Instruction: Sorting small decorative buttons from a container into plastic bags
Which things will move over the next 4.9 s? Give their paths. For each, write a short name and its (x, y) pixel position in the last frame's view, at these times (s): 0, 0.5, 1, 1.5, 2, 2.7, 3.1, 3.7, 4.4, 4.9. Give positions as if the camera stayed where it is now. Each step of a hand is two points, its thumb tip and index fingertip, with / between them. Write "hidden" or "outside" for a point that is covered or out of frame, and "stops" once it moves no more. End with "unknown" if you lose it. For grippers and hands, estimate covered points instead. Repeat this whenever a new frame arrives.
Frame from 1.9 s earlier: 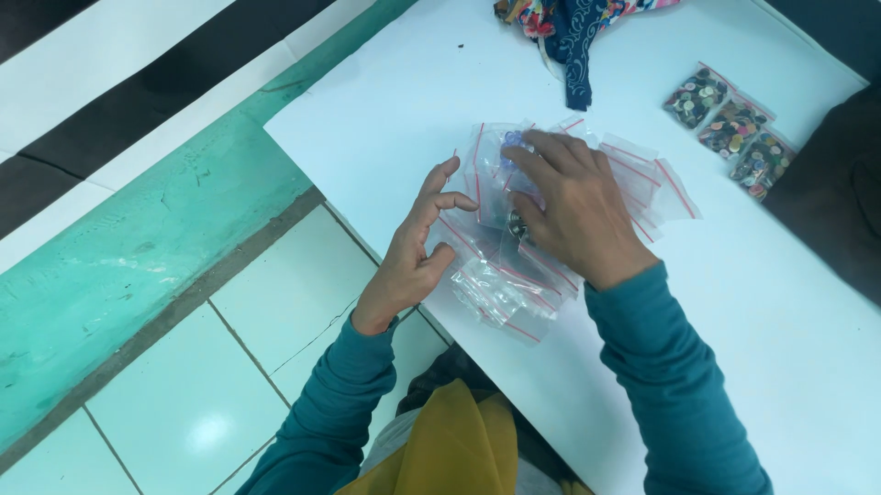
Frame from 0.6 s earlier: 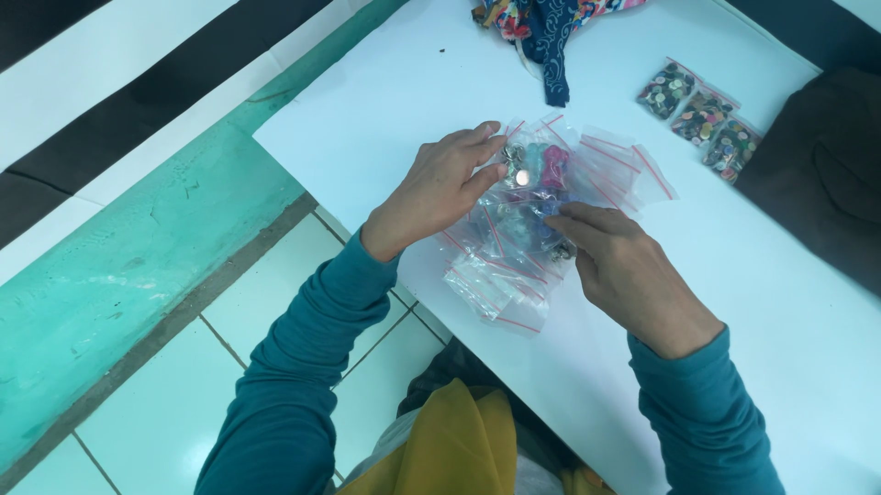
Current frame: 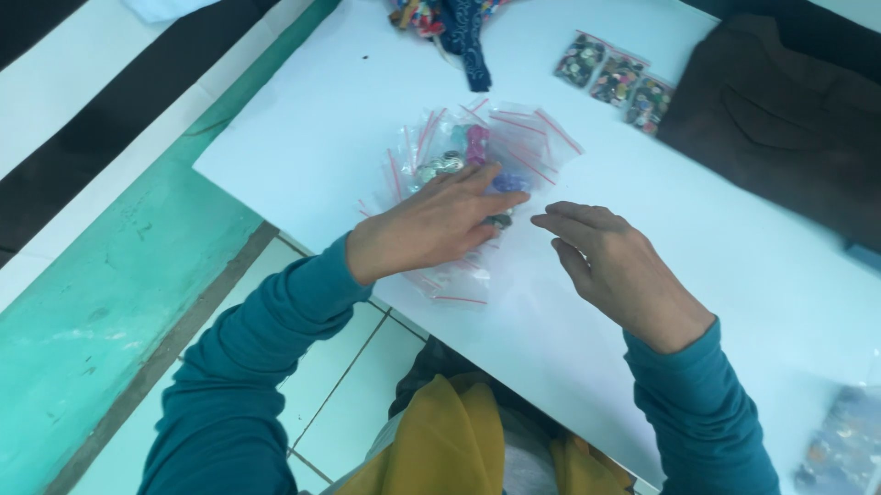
clear plastic tub of mixed buttons: (843, 440) (843, 440) (843, 440) outside outside outside (796, 494) outside outside outside
left hand: (491, 231)/(526, 196) (823, 382)/(857, 368) outside/(819, 476) (750, 492)/outside (780, 456)/(828, 446) (779, 463)/(812, 440) (786, 477)/(798, 481) (760, 479)/(762, 494) (797, 425)/(812, 440) (801, 425)/(816, 445)
right hand: (559, 245)/(534, 218) (850, 407)/(859, 370) outside outside outside outside outside outside outside/(786, 492) outside

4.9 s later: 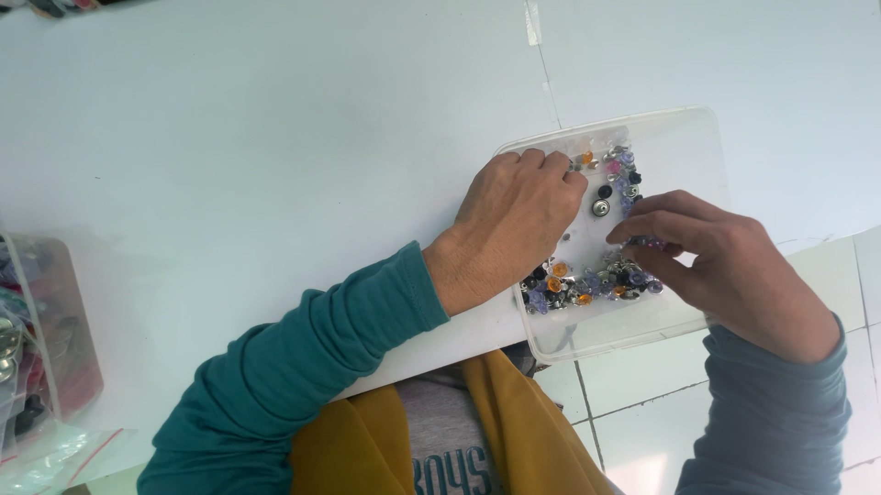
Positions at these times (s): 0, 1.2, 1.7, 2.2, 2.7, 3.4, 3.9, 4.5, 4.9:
left hand: (534, 196)/(551, 209) (540, 194)/(555, 211) (545, 190)/(564, 200) (550, 192)/(568, 196) (584, 172)/(582, 184) (551, 229)/(561, 212) (561, 229)/(566, 234) (559, 239)/(566, 232) (549, 209)/(569, 224)
right hand: (634, 258)/(616, 240) (653, 261)/(606, 249) (647, 272)/(583, 257) (594, 265)/(539, 251) (582, 283)/(523, 269) (596, 231)/(591, 208) (599, 237)/(601, 233) (579, 253)/(602, 250) (616, 236)/(605, 228)

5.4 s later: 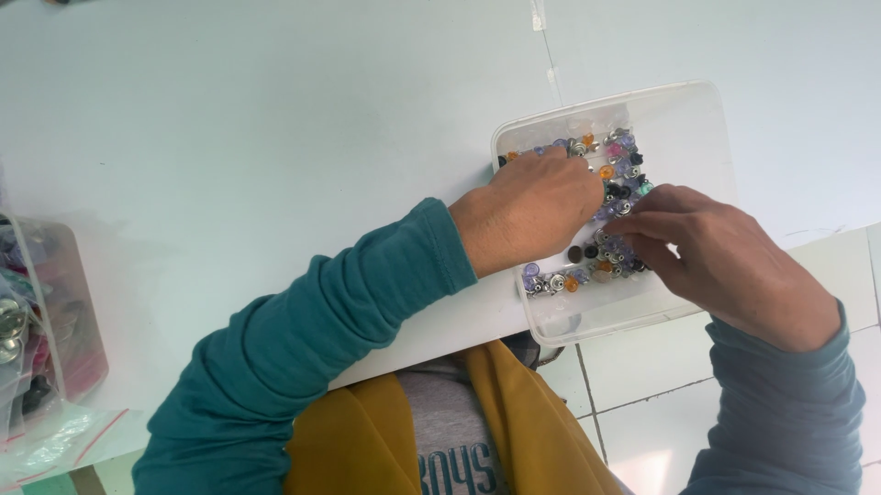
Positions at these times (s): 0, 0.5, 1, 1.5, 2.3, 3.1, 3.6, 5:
translucent purple button: hidden hidden hidden hidden (340, 154) (313, 163) stops
translucent purple button: hidden hidden hidden hidden (385, 158) (351, 156) (335, 156) (335, 156)
left hand: (547, 201)/(563, 222) (575, 184)/(590, 206) (591, 194)/(606, 193) (612, 155)/(626, 163) (345, 156)/(331, 158) (320, 163)/(308, 143) (576, 176)/(576, 163) (631, 159)/(631, 162)
right hand: (633, 243)/(608, 230) (646, 215)/(634, 202) (617, 215)/(623, 214) (650, 171)/(651, 176) (395, 157)/(398, 140) (369, 148)/(360, 133) (656, 155)/(650, 145) (642, 197)/(655, 192)

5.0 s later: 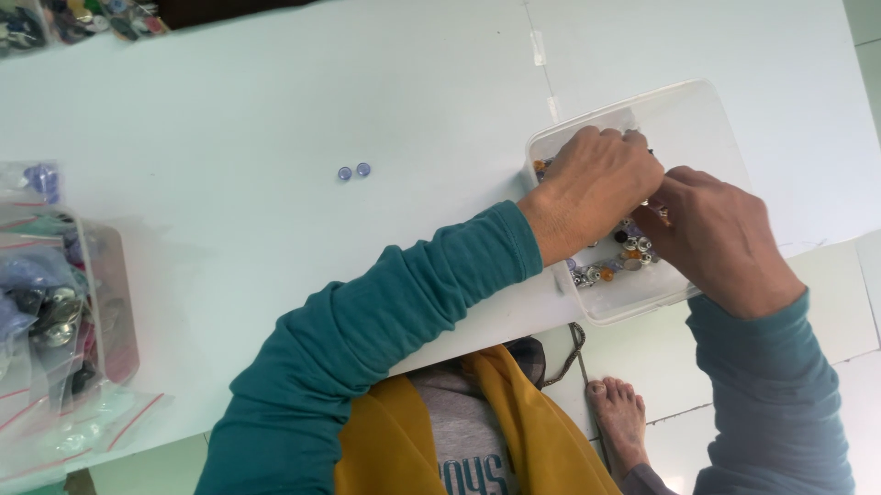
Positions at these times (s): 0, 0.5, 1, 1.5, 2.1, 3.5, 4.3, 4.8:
translucent purple button: hidden (422, 193) (345, 206) (350, 206) (343, 200) stops
translucent purple button: hidden (491, 195) (375, 201) (379, 203) hidden (371, 195) stops
translucent purple button: hidden hidden hidden hidden hidden hidden (411, 248) (375, 222)
left hand: (627, 179)/(628, 181) (424, 201)/(404, 198) (345, 219)/(332, 210) (353, 216)/(338, 203) (492, 183)/(478, 175) (613, 196)/(609, 218) (334, 237)/(327, 250) (344, 229)/(337, 229)
right hand: (638, 210)/(650, 205) (500, 203)/(501, 188) (387, 201)/(381, 190) (392, 204)/(383, 189) (547, 178)/(551, 152) (636, 221)/(654, 230) (417, 247)/(417, 245) (379, 228)/(381, 221)

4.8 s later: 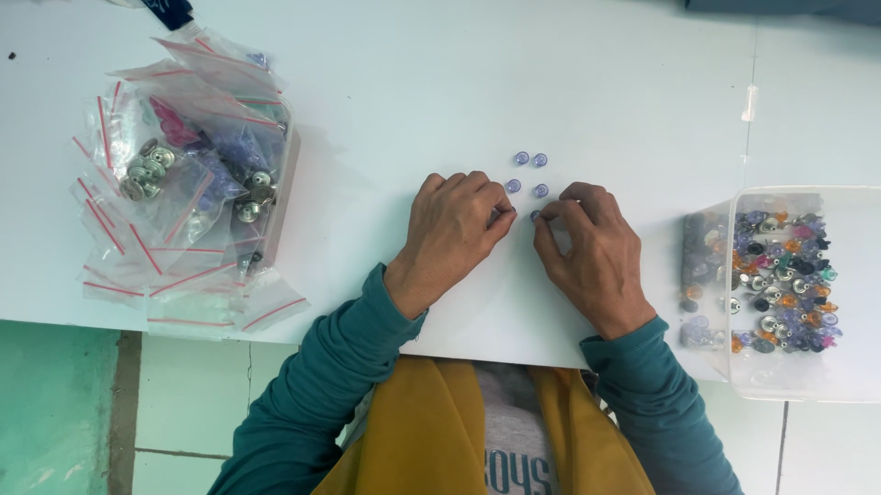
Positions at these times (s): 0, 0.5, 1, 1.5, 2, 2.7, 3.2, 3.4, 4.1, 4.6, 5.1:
translucent purple button: hidden hidden hidden hidden hidden hidden hidden hidden hidden (693, 243) (495, 234)
translucent purple button: hidden hidden hidden hidden hidden hidden hidden hidden hidden (751, 280) (550, 252)
clear plastic tub of mixed buttons: (791, 286) (791, 286) (791, 286) (791, 286) (791, 286) (801, 286) (785, 288) (783, 287) (770, 290) stops
left hand: (509, 212)/(502, 210) (509, 212)/(503, 208) (540, 221)/(539, 202) (778, 286)/(791, 307) (780, 301)/(780, 312) (744, 222)/(767, 225) (751, 227)/(760, 225) (750, 225)/(760, 226) (742, 223)/(749, 230) (713, 250)/(727, 229) (490, 243)/(488, 224)
right hand: (544, 223)/(548, 217) (539, 222)/(544, 217) (561, 242)/(562, 226) (835, 336)/(840, 318) (841, 342)/(817, 334) (734, 298)/(755, 218) (776, 337)/(738, 322) (774, 319)/(755, 308) (719, 277)/(719, 249) (775, 289)/(786, 264) (560, 257)/(551, 242)

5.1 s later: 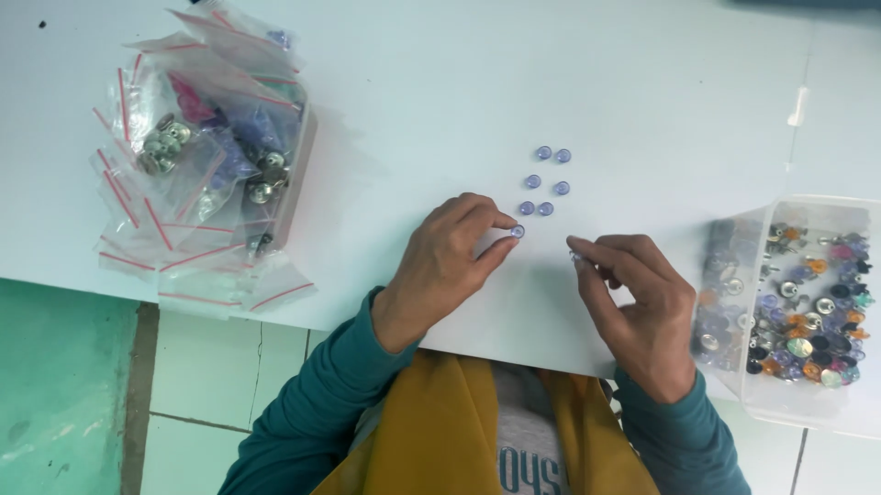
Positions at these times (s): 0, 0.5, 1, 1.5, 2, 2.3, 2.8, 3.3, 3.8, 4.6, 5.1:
translucent purple button: (574, 254) (546, 239) (551, 239) (546, 236) (542, 233) (542, 233) (542, 233) (542, 233) (542, 233) (542, 233) hidden
left hand: (512, 241)/(511, 221) (514, 243)/(512, 228) (515, 239)/(512, 221) (561, 252)/(557, 245) (795, 328)/(774, 347) (773, 339)/(760, 346) (763, 299)/(761, 255) (776, 268)/(803, 269) (760, 273)/(798, 257) (738, 301)/(794, 245) (805, 298)/(853, 312)
right hand: (586, 262)/(577, 245) (553, 247)/(543, 229) (558, 248)/(550, 227) (614, 308)/(607, 282) (839, 395)/(783, 367) (773, 376)/(746, 374) (798, 352)/(845, 289) outside/(879, 234) outside/(871, 232) (751, 334)/(773, 310) (867, 348)/(854, 308)

